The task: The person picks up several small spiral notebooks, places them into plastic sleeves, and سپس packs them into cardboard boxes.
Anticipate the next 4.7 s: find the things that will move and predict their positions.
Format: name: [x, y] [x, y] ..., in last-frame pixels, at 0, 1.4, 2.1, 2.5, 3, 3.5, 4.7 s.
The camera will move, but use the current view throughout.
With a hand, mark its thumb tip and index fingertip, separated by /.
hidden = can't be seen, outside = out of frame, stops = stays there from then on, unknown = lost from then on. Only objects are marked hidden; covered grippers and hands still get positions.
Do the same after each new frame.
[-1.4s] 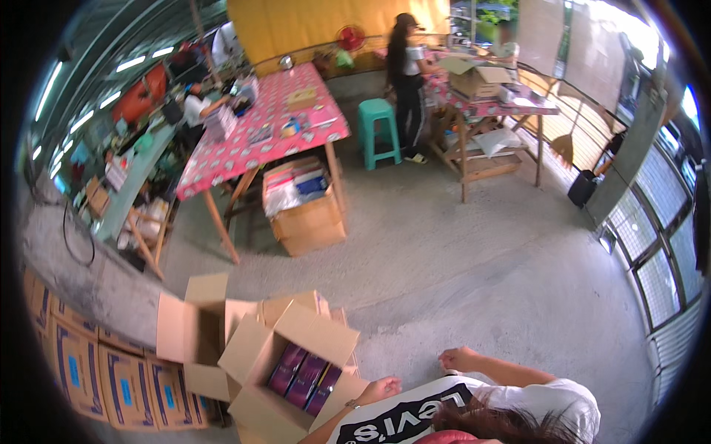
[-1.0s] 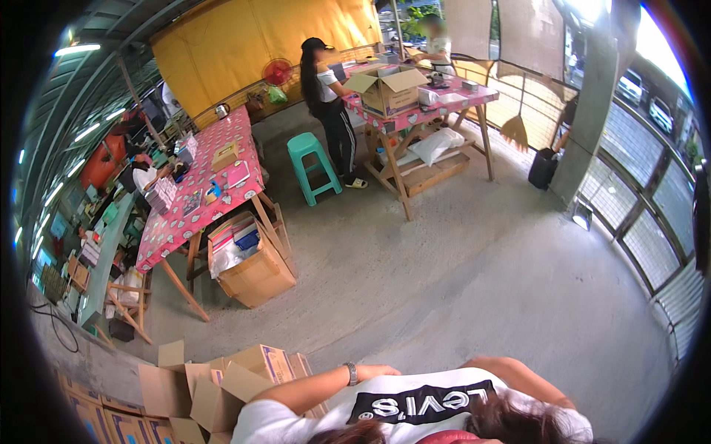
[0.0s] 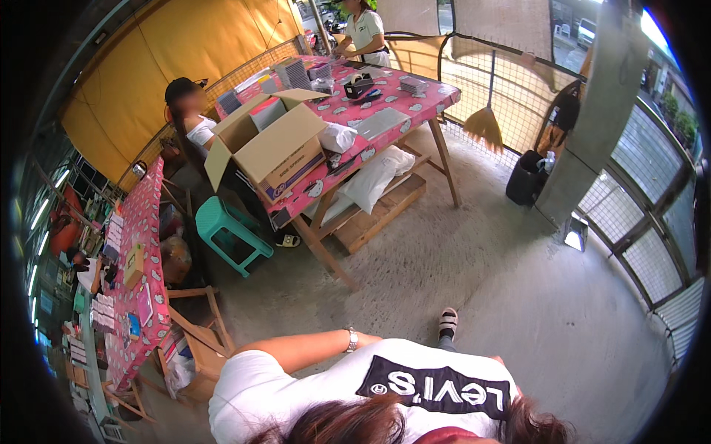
blue notebook cover: hidden [298, 116] [298, 116] [298, 116] [296, 119] [303, 102] [339, 116]
green notebook cover with pages: hidden [293, 133] [293, 133] [293, 133] [293, 133] [293, 133] [318, 110]
left hand: [388, 355]/[392, 357] [355, 133]/[354, 135] [355, 139]/[355, 142] [358, 131]/[358, 133] [363, 137]/[361, 140] [343, 133]/[338, 137] [342, 132]/[338, 135]
right hand: [475, 383]/[472, 379] [335, 113]/[334, 116] [333, 119]/[331, 120] [336, 123]/[334, 123] [301, 130]/[305, 125] [313, 115]/[312, 116] [328, 118]/[325, 112]

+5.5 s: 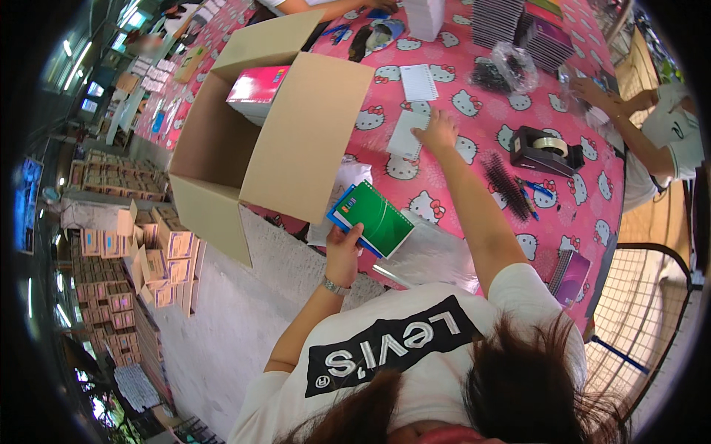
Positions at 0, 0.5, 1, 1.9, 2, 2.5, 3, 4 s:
blue notebook cover: [339, 215] [319, 255] [316, 254] [227, 306] [213, 319] [172, 299] [139, 268] [117, 172]
green notebook cover with pages: [374, 219] [351, 251] [352, 251] [250, 304] [232, 316] [174, 289] [137, 261] [120, 179]
white lined pages with green backing: [408, 134] [407, 163] [399, 232] [232, 330] [216, 338] [152, 305] [119, 256] [107, 168]
left hand: [358, 225]/[356, 215] [342, 253]/[341, 242] [347, 251]/[345, 240] [252, 296]/[258, 286] [235, 309]/[239, 297] [193, 298]/[190, 290] [139, 264]/[145, 254] [123, 179]/[126, 175]
right hand: [416, 131]/[435, 107] [421, 159]/[438, 142] [422, 198]/[417, 179] [277, 290]/[272, 278] [256, 299]/[252, 291] [181, 283]/[180, 273] [142, 251]/[142, 245] [121, 165]/[121, 164]

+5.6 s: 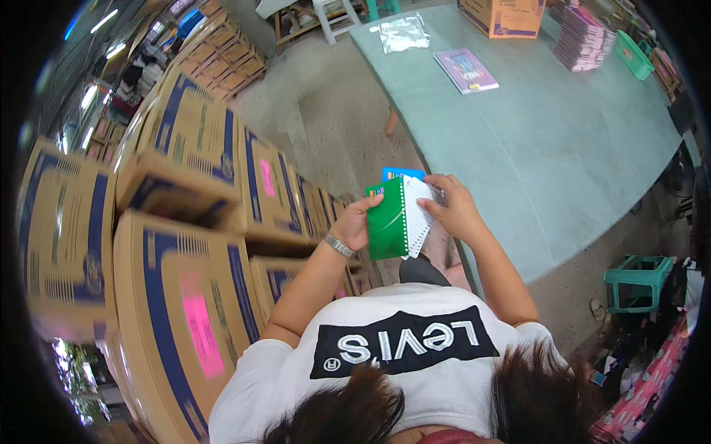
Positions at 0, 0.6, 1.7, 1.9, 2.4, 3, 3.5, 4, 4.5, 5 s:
blue notebook cover: [401, 175] [301, 40] outside outside outside outside outside outside [596, 3] [610, 14]
green notebook cover with pages: [386, 220] [296, 58] outside outside outside outside outside outside outside [604, 9]
white lined pages with green backing: [418, 214] [312, 47] outside outside outside outside outside outside [597, 8] [611, 15]
left hand: [378, 193]/[400, 195] [291, 48]/[305, 48] outside outside outside outside outside outside outside/[594, 3] [606, 10]/[608, 13]
right hand: [423, 201]/[429, 182] [316, 39]/[320, 32] outside outside outside outside outside outside [602, 10]/[603, 12] [615, 18]/[616, 19]

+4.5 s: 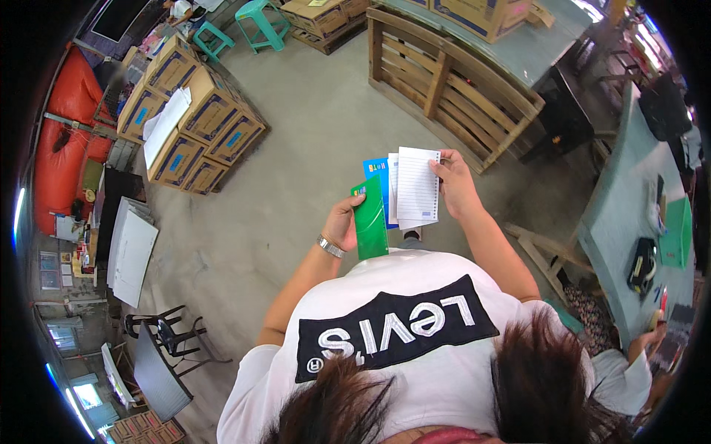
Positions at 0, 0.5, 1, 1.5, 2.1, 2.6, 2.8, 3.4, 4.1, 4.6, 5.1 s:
blue notebook cover: [379, 181] [312, 87] [289, 53] [283, 12] outside outside outside outside outside outside outside
green notebook cover with pages: [370, 219] [306, 117] [275, 69] [274, 21] outside outside outside outside outside outside outside
white lined pages with green backing: [418, 186] [346, 92] [307, 59] [308, 0] outside outside outside outside outside outside hidden
left hand: [361, 196]/[377, 190] [299, 103]/[313, 97] [276, 58]/[285, 56] [271, 15]/[278, 15] outside outside outside outside outside outside outside
right hand: [432, 160]/[435, 155] [360, 73]/[362, 72] [315, 47]/[318, 48] outside outside outside outside outside outside outside outside

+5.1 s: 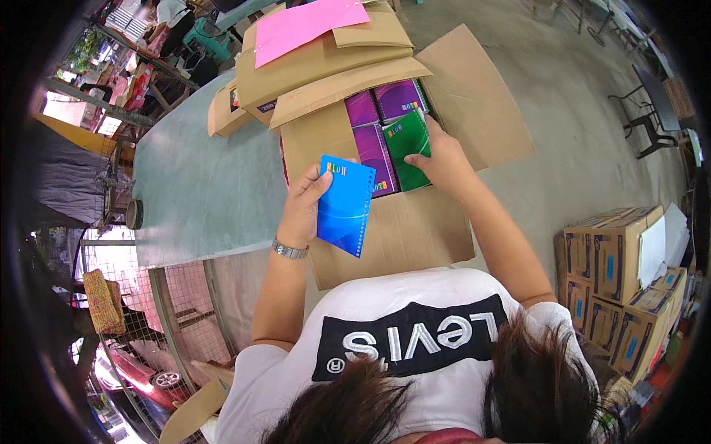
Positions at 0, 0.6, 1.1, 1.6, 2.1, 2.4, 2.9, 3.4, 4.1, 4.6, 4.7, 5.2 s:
blue notebook cover: [345, 204] [398, 223] [398, 217] [399, 205] [393, 198] [389, 199] [385, 199] [386, 200] [387, 203] [372, 203] [374, 196] [318, 210]
green notebook cover with pages: [408, 149] [410, 148] [409, 147] [406, 134] [403, 134] [400, 133] [396, 132] [397, 130] [400, 131] [395, 129] [397, 122] [311, 167]
green spiral notebook: hidden hidden hidden hidden [431, 143] [431, 143] [431, 143] [426, 143] [421, 141] [416, 144] [417, 144] [335, 149]
white lined page stack: hidden hidden hidden hidden hidden hidden hidden hidden [413, 131] [413, 131] [413, 131] [410, 149]
left hand: [331, 172]/[345, 164] [403, 200]/[399, 194] [400, 194]/[395, 193] [406, 187]/[399, 184] [400, 180]/[393, 177] [397, 183]/[387, 180] [393, 183]/[382, 180] [392, 183]/[381, 180] [390, 184]/[382, 181] [385, 180]/[385, 175] [385, 176]/[388, 171] [305, 193]/[322, 180]
right hand: [413, 155]/[430, 119] [433, 156]/[445, 141] [430, 155]/[431, 144] [429, 174]/[422, 150] [437, 151]/[434, 131] [421, 151]/[434, 132] [424, 149]/[425, 140] [424, 169]/[427, 142] [422, 155]/[413, 143] [424, 155]/[428, 142] [424, 151]/[428, 138] [428, 152]/[431, 136]

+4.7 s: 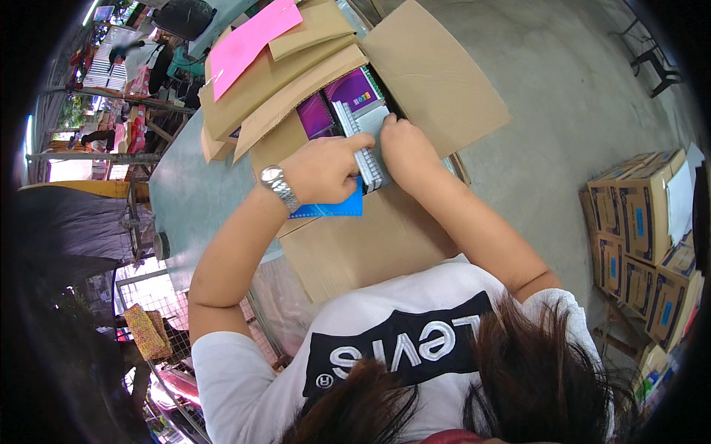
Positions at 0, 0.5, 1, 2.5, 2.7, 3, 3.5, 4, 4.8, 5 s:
blue notebook cover: [339, 205] [274, 238] [324, 208] [336, 178] [346, 176] [336, 187] [305, 192] [312, 207] [309, 200] [311, 201]
green notebook cover with pages: [342, 124] [247, 207] [308, 166] [384, 153] [390, 165] [374, 151] stops
green spiral notebook: [360, 147] [257, 188] [314, 165] [393, 153] hidden hidden hidden hidden hidden hidden
white lined page stack: [374, 123] [374, 144] [408, 108] [464, 105] [482, 115] [485, 115] [376, 113] [282, 179] [283, 182] [289, 177]
left hand: [345, 183]/[350, 175] [260, 223]/[269, 209] [319, 198]/[330, 189] [371, 157]/[359, 154] [382, 156]/[373, 151] [364, 166]/[359, 162] [286, 172]/[273, 158] [287, 186]/[267, 171] [268, 197]/[258, 184] [275, 193]/[256, 180]
right hand: [393, 140]/[396, 125] [393, 143]/[395, 124] [418, 109]/[413, 91] [478, 102]/[486, 86] [495, 114]/[504, 98] [502, 115]/[508, 99] [387, 116]/[391, 89] [299, 184]/[291, 163] [310, 164]/[311, 155] [308, 167]/[306, 151]

